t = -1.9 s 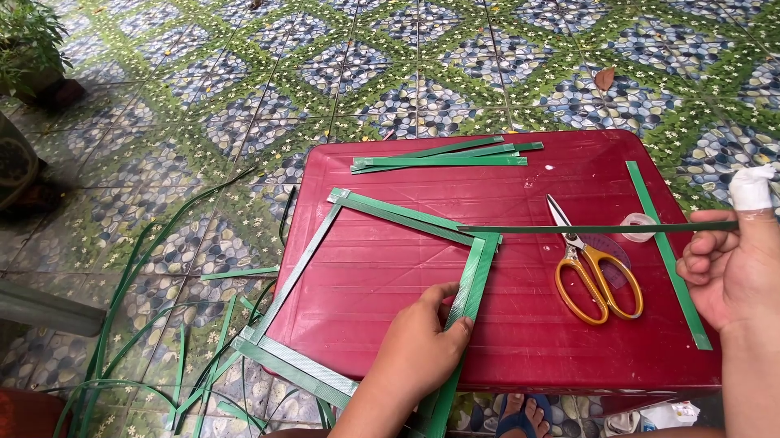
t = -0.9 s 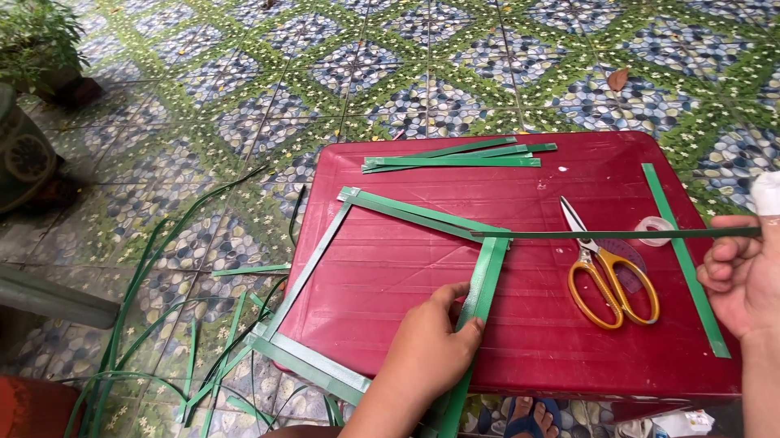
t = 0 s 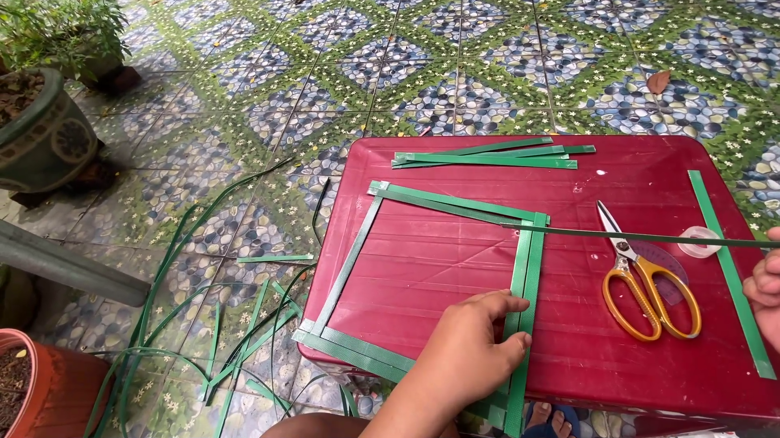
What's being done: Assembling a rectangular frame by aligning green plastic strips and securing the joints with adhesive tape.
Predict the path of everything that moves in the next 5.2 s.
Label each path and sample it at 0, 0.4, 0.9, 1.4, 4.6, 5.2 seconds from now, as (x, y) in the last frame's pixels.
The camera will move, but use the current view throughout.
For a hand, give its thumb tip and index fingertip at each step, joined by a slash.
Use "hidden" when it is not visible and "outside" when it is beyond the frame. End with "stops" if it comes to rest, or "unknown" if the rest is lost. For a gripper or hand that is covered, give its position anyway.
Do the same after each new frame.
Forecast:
rectangular frame of green plastic strips: (427, 294) (427, 295) (430, 293) (439, 293) (447, 292) (446, 292)
dark green plastic strip: (652, 237) (652, 237) (650, 235) (647, 235) (564, 275) (468, 322)
left hand: (524, 339)/(526, 304) (525, 339)/(526, 306) (342, 282)/(327, 269) (344, 294)/(335, 275) (327, 320)/(336, 313) (322, 303)/(327, 311)
right hand: outside/(770, 235) (775, 242)/(764, 239) (769, 243)/(764, 256) (754, 260)/(762, 269) (674, 261)/(649, 251) (560, 273)/(530, 300)

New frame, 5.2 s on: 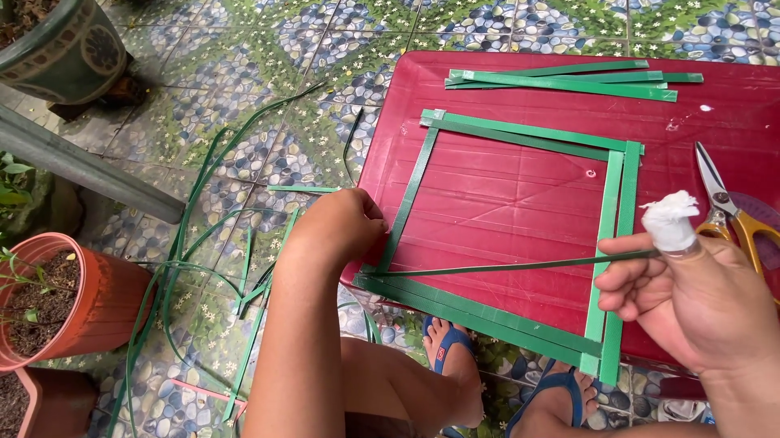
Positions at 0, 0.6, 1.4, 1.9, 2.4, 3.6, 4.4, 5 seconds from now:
dark green plastic strip: (524, 266) (520, 264) (585, 257) (612, 241) (638, 227) (477, 253) (484, 280) (490, 292)
left hand: (367, 229)/(371, 239) (371, 231)/(377, 237) (377, 230)/(379, 238) (392, 234)/(385, 231) (384, 229)/(382, 231) (364, 226)/(352, 240) (367, 236)/(355, 251) (374, 256)/(365, 259)
right hand: (654, 220)/(604, 248) (636, 225)/(597, 248) (760, 203)/(701, 233) unknown

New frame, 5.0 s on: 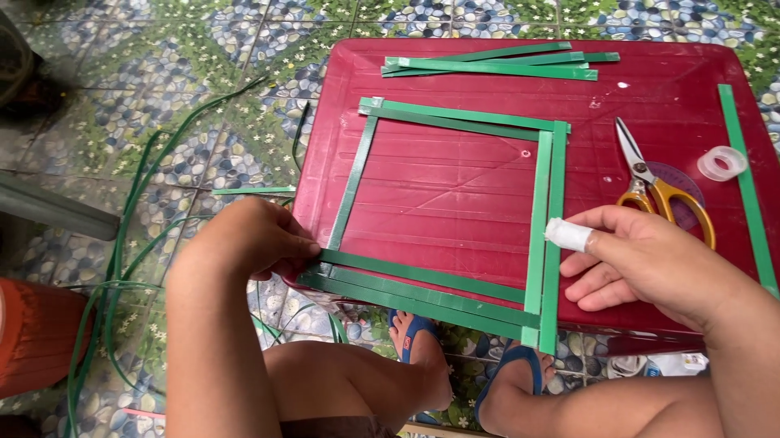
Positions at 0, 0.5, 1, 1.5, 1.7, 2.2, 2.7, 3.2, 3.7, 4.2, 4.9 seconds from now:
dark green plastic strip: (433, 277) (437, 272) (414, 270) (405, 281) (404, 280) (413, 259) (405, 282) (408, 281) (394, 272) (394, 269) (420, 257)
left hand: (314, 253)/(305, 257) (351, 233)/(341, 236) (499, 291)/(512, 284) (510, 309)/(508, 284) (503, 307)/(509, 283) (508, 300)/(513, 293) (510, 289)/(533, 274) (521, 290)/(543, 276) (495, 276)/(518, 264) (500, 284)/(524, 275) (520, 286)/(533, 266)
right hand: (579, 240)/(560, 234) (572, 229)/(560, 233) (577, 230)/(560, 236) (582, 229)/(561, 231) (579, 229)/(561, 232) (574, 230)/(567, 218) (573, 234)/(564, 213) (573, 235)/(561, 218) (574, 236)/(560, 217) (568, 230)/(557, 217) (564, 233)/(556, 221)

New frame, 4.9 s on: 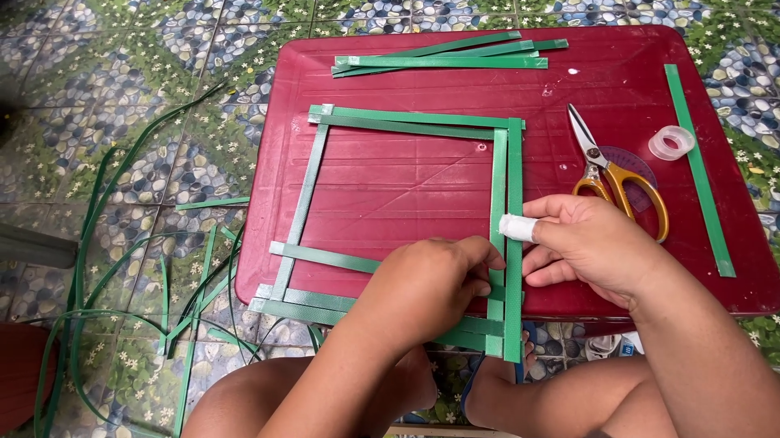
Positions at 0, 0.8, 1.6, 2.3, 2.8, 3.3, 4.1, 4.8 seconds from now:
dark green plastic strip: (375, 266) (368, 264) (363, 270) (365, 273) (365, 272) (362, 271) (393, 276) (393, 276)
green plastic strip: (441, 47) (441, 47) (441, 47) (441, 47) (441, 47) (441, 47) (444, 42) (491, 32)
left hand: (478, 288)/(490, 266) (464, 293)/(473, 275) (466, 296)/(476, 279) (463, 297)/(479, 283) (463, 296)/(476, 282) (472, 297)/(476, 276) (447, 66)/(443, 37) (463, 40)/(457, 43)
right hand: (521, 228)/(514, 216) (532, 229)/(521, 209) (529, 227)/(518, 206) (532, 229)/(519, 205) (529, 228)/(519, 206) (551, 212)/(540, 189) (713, 104)/(705, 87) (722, 97)/(712, 89)

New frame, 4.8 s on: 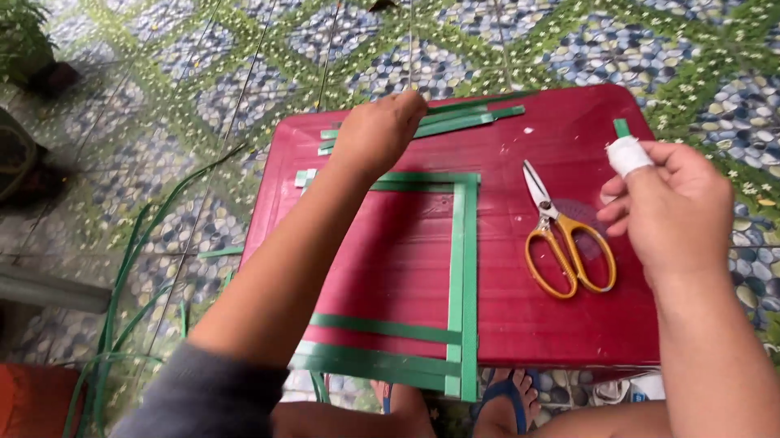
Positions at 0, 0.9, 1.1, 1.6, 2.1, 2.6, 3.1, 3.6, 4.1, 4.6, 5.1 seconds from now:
rectangular frame of green plastic strips: (375, 280) (375, 280) (375, 280) (375, 280) (375, 280) (383, 269) (388, 268) (389, 269) (390, 266) (388, 267) (383, 268)
green plastic strip: (439, 108) (311, 366) (309, 358) (284, 398) (344, 392) (428, 341) (429, 317) (380, 334) (365, 338) (364, 340) (318, 340)
left hand: (414, 116)/(411, 118) (311, 375)/(309, 353) (307, 367)/(301, 346) (273, 406)/(284, 380) (336, 400)/(338, 370) (217, 359)/(208, 343) (244, 354)/(232, 338) (252, 356)/(241, 334) (265, 359)/(246, 332) (269, 361)/(241, 331) (421, 369)/(423, 339)
right hand: (625, 161)/(620, 153) (497, 255)/(483, 259) (504, 270)/(482, 271) (495, 278)/(472, 281) (455, 363)/(450, 400) (530, 302)/(516, 333) (518, 294)/(497, 322) (463, 332)/(437, 342) (466, 344)/(426, 343) (448, 349)/(420, 344) (468, 337)/(446, 343)

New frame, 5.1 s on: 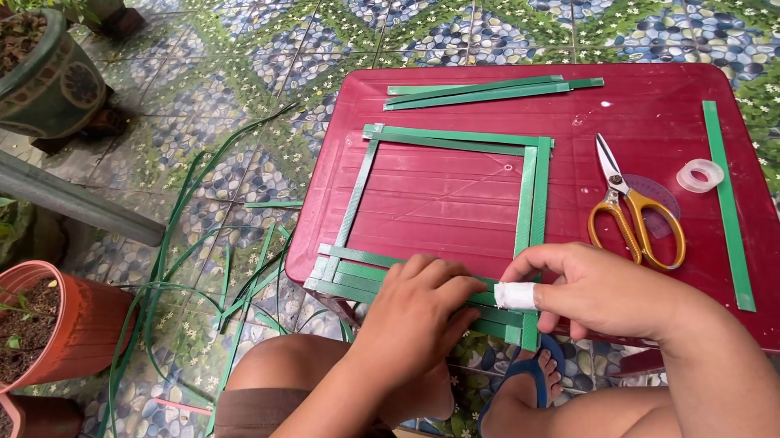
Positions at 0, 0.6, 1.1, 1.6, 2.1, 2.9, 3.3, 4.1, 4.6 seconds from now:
dark green plastic strip: (396, 262) (396, 262) (396, 262) (396, 262) (396, 262) (396, 262) (396, 262) (396, 262) (416, 264)
green plastic strip: (380, 275) (404, 280) (402, 278) (408, 280) (410, 282) (410, 281) (411, 281) (415, 280) (399, 278)
left hand: (475, 315)/(481, 288) (500, 329)/(506, 304) (493, 326)/(497, 302) (503, 337)/(510, 307) (504, 337)/(512, 307) (506, 324)/(515, 304) (505, 327)/(517, 304) (498, 328)/(521, 308) (487, 325)/(500, 290)
right hand: (529, 290)/(502, 295) (542, 265)/(523, 268) (543, 266)/(521, 267) (541, 264)/(522, 267) (546, 251)/(533, 263) (558, 248)/(543, 259) (552, 248)/(536, 253) stops

